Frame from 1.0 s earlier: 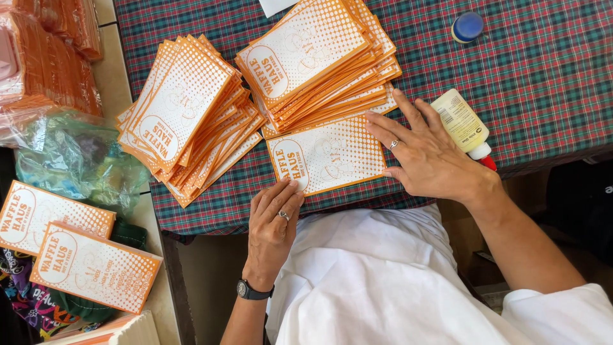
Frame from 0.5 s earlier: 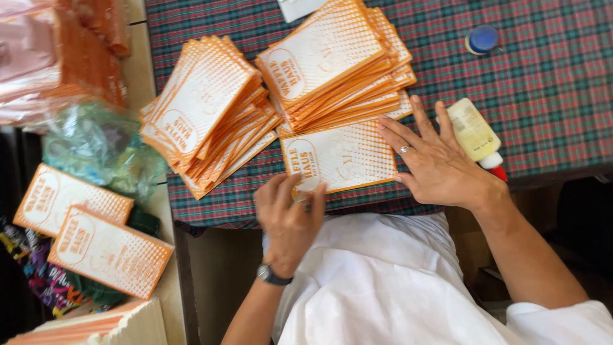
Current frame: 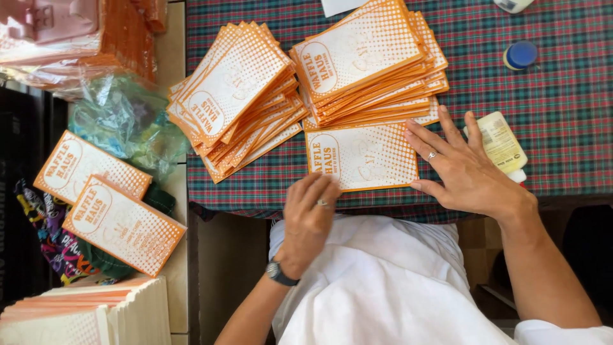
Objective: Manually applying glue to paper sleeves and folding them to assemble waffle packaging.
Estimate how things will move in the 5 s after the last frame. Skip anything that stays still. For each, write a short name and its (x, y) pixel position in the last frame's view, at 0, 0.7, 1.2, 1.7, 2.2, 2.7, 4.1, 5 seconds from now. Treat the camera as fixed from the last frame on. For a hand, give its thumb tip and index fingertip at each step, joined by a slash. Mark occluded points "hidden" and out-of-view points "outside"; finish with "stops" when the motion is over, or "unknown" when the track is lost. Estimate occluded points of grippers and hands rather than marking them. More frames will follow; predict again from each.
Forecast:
orange and white waffle paper sleeve: (362, 157) (364, 158) (371, 170) (388, 210) (391, 222) (388, 223) (361, 161) (357, 168)
left hand: (336, 188)/(338, 183) (330, 195)/(333, 185) (334, 207)/(335, 200) (327, 216)/(327, 206) (327, 228)/(330, 219) (322, 229)/(326, 220) (308, 192)/(316, 192) (322, 191)/(317, 198)
right hand: (414, 184)/(405, 130) (413, 171)/(408, 137) (419, 204)/(420, 193) (438, 218)/(447, 195) (446, 224)/(462, 211) (444, 228)/(459, 210) (427, 196)/(419, 193) (398, 192)/(397, 137)

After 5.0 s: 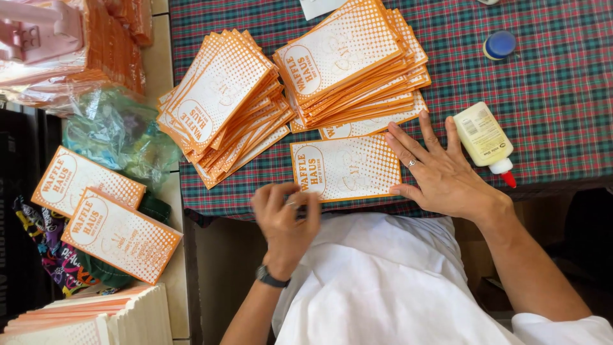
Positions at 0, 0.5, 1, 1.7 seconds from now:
orange and white waffle paper sleeve: (347, 168) (349, 169) (347, 169) (251, 99)
left hand: (313, 193)/(309, 200) (338, 158)/(341, 150) (349, 207)/(289, 141) (189, 138)/(202, 104)
right hand: (388, 189)/(384, 135) (393, 190)/(383, 135) (398, 199)/(387, 134) (392, 104)/(380, 99)

